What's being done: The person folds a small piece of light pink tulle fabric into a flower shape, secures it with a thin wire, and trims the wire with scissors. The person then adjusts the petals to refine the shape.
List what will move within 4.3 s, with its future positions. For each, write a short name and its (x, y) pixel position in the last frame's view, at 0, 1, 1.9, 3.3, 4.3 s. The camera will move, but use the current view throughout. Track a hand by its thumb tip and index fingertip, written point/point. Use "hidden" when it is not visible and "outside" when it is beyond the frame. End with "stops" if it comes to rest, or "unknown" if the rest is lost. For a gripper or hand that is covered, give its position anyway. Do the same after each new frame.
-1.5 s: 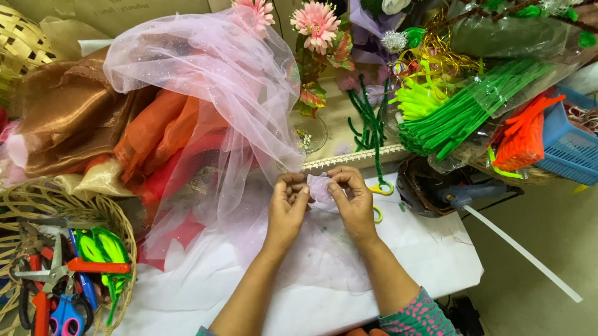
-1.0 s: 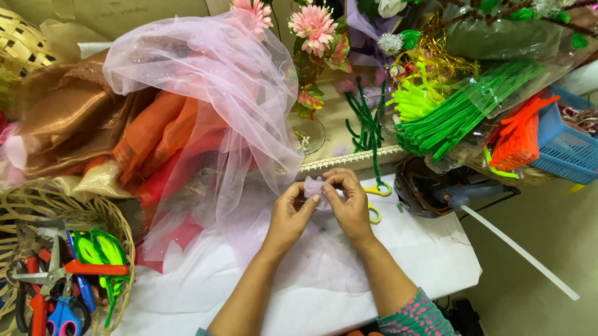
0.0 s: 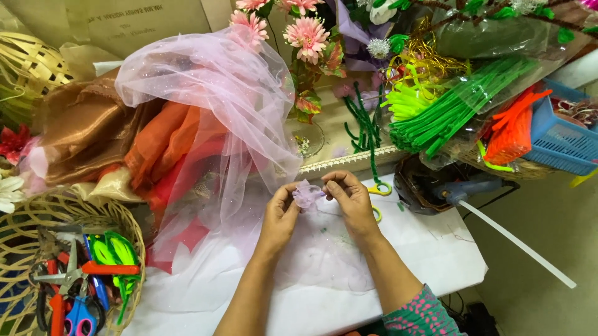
left hand: (303, 197)/(307, 183) (308, 199)/(301, 182) (297, 193)/(295, 184) (301, 194)/(303, 194) (287, 190)/(294, 192)
right hand: (328, 183)/(323, 178) (317, 193)/(320, 182) (312, 199)/(315, 185) (320, 195)/(326, 183) (322, 194)/(324, 193)

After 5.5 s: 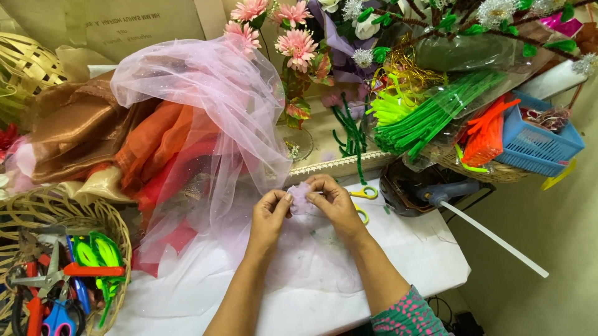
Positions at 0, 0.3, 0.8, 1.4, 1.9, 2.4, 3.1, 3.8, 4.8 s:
small light pink tulle flower: (300, 198) (294, 193) (295, 193) (297, 194) (298, 200) (297, 197) (297, 194) (296, 195) (329, 138)
left hand: (290, 195)/(292, 200) (283, 194)/(287, 196) (285, 194)/(289, 196) (287, 197)/(290, 198) (286, 194)/(292, 199) (293, 198)/(291, 200) (294, 198)/(292, 197) (291, 213)/(282, 195) (267, 270)/(262, 246)
right hand: (308, 194)/(311, 194) (311, 189)/(311, 189) (306, 194)/(307, 190) (303, 195)/(305, 184) (303, 194)/(304, 191) (300, 195)/(300, 186) (300, 197)/(303, 184) (299, 201)/(301, 187) (327, 153)/(330, 133)

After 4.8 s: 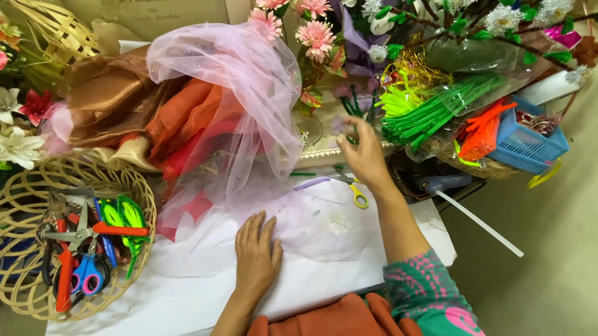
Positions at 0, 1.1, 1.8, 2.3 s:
left hand: (276, 241)/(273, 219) (267, 239)/(262, 221) (238, 218)/(236, 206) (271, 227)/(264, 209)
right hand: (339, 138)/(343, 120) (337, 188)/(336, 191) (320, 212)/(326, 214) (319, 204)/(318, 189)

